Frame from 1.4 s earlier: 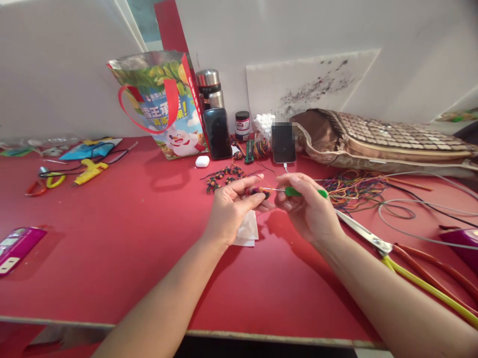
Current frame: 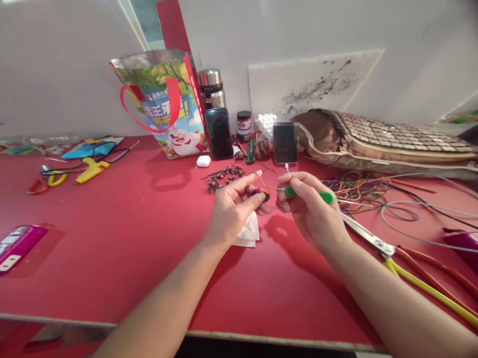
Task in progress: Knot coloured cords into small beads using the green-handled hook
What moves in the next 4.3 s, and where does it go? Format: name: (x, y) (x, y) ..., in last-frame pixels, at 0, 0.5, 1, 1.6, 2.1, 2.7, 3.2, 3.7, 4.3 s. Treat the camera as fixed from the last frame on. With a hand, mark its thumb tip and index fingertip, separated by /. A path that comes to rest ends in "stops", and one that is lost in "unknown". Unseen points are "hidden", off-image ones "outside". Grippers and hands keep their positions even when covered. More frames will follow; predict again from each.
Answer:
green-handled hook: (308, 195) (308, 200) (306, 188) (315, 187) (318, 190) (319, 190) (320, 191) (319, 197) (319, 200)
left hand: (271, 194)/(267, 173) (275, 195)/(268, 174) (273, 196)/(269, 175) (276, 199)/(274, 178) (277, 200)/(273, 179) (276, 198)/(273, 180) (276, 196)/(274, 182) (269, 198)/(274, 185) (267, 197)/(271, 179)
right hand: (288, 179)/(281, 183) (280, 184)/(283, 187) (298, 173)/(286, 183) (305, 168)/(295, 189) (304, 171)/(295, 186) (301, 172)/(295, 187) (299, 171)/(295, 186) (294, 177)/(289, 195) (294, 179)/(290, 199)

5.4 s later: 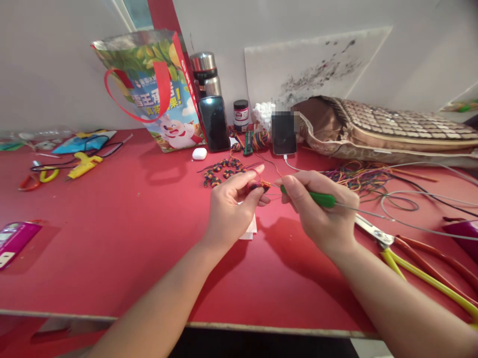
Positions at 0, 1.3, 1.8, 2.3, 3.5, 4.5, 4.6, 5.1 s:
green-handled hook: (310, 196) (281, 202) (274, 206) (297, 208) (308, 189) (291, 185) stops
multicoloured knotted cord piece: (261, 185) (249, 185) (249, 182) (250, 179) (267, 201) (254, 183) (254, 185) (260, 181)
left hand: (267, 188)/(268, 170) (249, 182)/(253, 169) (259, 178)/(254, 159) (253, 180)/(257, 157) (271, 199)/(279, 174) (262, 181)/(257, 168) (262, 182)/(258, 169) (266, 181)/(261, 173)
right hand: (282, 177)/(277, 196) (263, 200)/(252, 192) (260, 202)/(250, 181) (272, 195)/(258, 193) (293, 181)/(286, 191) (280, 173)/(269, 178) stops

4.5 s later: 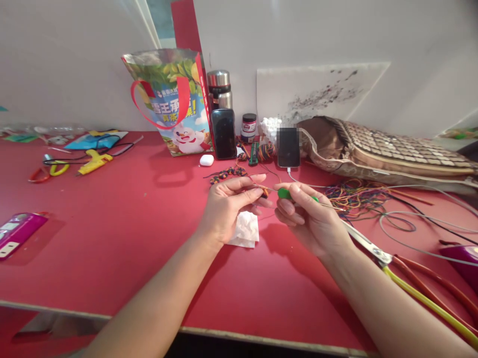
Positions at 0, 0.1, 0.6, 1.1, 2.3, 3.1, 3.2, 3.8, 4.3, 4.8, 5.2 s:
green-handled hook: (297, 197) (297, 197) (299, 198) (300, 197) (295, 201) (293, 200) (293, 200) (296, 199) (300, 199) (306, 199) (317, 198)
multicoloured knotted cord piece: (263, 192) (262, 194) (268, 191) (271, 195) (270, 196) (267, 198) (267, 198) (265, 198) (262, 195) (260, 196) (261, 204)
left hand: (271, 191)/(266, 178) (270, 192)/(267, 179) (275, 191)/(270, 183) (276, 190)/(270, 179) (278, 193)/(266, 168) (271, 193)/(265, 170) (271, 193)/(266, 172) (271, 192)/(265, 171) (268, 192)/(261, 168) (266, 192)/(261, 168) (264, 201)/(270, 179)
right hand: (288, 185)/(277, 189) (288, 186)/(276, 190) (291, 188)/(278, 187) (292, 184)/(278, 187) (287, 187)/(274, 189) (289, 185)/(274, 187) (290, 185)/(274, 187) (292, 185)/(276, 187) (294, 184)/(279, 186) (296, 186)/(286, 186) (303, 187)/(294, 192)

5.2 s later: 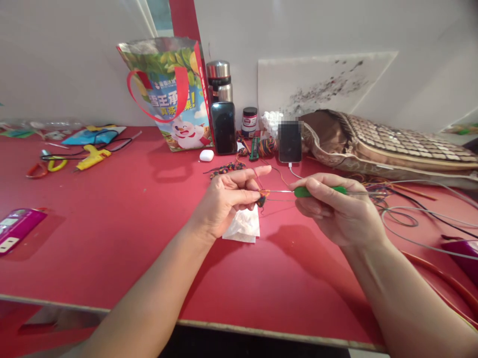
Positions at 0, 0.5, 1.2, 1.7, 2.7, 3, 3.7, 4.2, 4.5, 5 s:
green-handled hook: (320, 191) (310, 189) (302, 189) (293, 204) (310, 195) (318, 193) (321, 194) (317, 202) (309, 212) (295, 223)
multicoloured knotted cord piece: (261, 198) (269, 196) (270, 188) (269, 191) (281, 209) (279, 213) (273, 208) (268, 204) (268, 201) (265, 195)
left hand: (265, 195)/(271, 173) (275, 192)/(275, 167) (281, 184)/(273, 170) (283, 187)/(271, 167) (284, 216)/(294, 199) (279, 218)/(288, 207) (275, 209)/(280, 198) (266, 207)/(276, 200) (268, 202)/(269, 187) (271, 194)/(271, 182)
right hand: (305, 180)/(296, 186) (305, 175)/(291, 183) (297, 172)/(283, 178) (276, 195)/(270, 188) (297, 172)/(296, 201) (300, 174)/(300, 201) (301, 171)/(298, 193) (291, 181)/(289, 207) (285, 191)/(290, 218) (266, 215)/(261, 197)

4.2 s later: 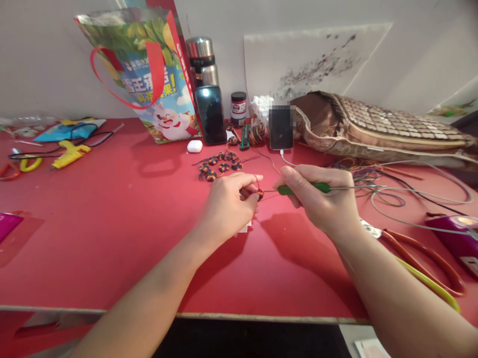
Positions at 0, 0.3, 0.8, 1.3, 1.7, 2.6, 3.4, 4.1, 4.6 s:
green-handled hook: (305, 188) (297, 199) (283, 211) (287, 212) (300, 203) (313, 181) (295, 182) (290, 185) (293, 176)
multicoloured knotted cord piece: (258, 194) (258, 190) (253, 184) (254, 184) (254, 186) (268, 198) (260, 185) (260, 183) (263, 174)
left hand: (255, 197)/(265, 189) (257, 192)/(259, 176) (259, 183)/(258, 171) (253, 182)/(260, 166) (252, 185)/(261, 188) (275, 197)/(278, 192) (264, 179)/(259, 155) (267, 181)/(260, 161) (267, 175)/(258, 156)
right hand: (278, 167)/(278, 195) (272, 178)/(279, 207) (253, 205)/(248, 187) (264, 194)/(257, 197) (276, 185)/(275, 206) (294, 158)/(288, 184) (289, 157)/(271, 176) (280, 172)/(268, 179) (280, 167)/(271, 165)

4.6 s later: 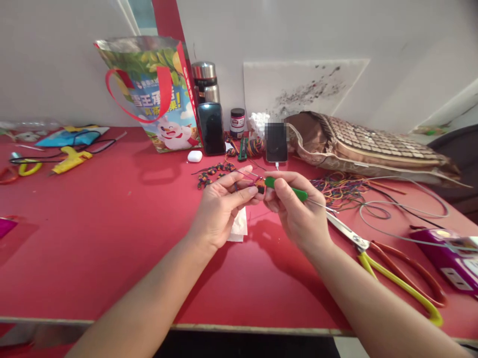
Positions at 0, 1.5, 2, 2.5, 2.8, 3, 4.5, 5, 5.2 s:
green-handled hook: (286, 189) (281, 199) (281, 195) (287, 194) (289, 192) (293, 193) (289, 192) (282, 187) (279, 190)
multicoloured knotted cord piece: (259, 186) (254, 193) (253, 191) (251, 191) (249, 190) (248, 191) (257, 199) (252, 188) (249, 185)
left hand: (263, 187)/(255, 170) (267, 191)/(254, 169) (257, 188)/(253, 170) (255, 188)/(251, 168) (254, 186)/(249, 166) (256, 187)/(249, 166) (265, 195)/(263, 175) (259, 183)/(252, 170) (257, 182)/(248, 172)
right hand: (275, 181)/(266, 178) (268, 193)/(256, 186) (272, 189)/(259, 183) (277, 184)/(266, 182) (280, 183)/(268, 182) (282, 182)/(269, 180) (285, 178)/(274, 186) (279, 175)/(266, 176) (274, 181)/(262, 180)

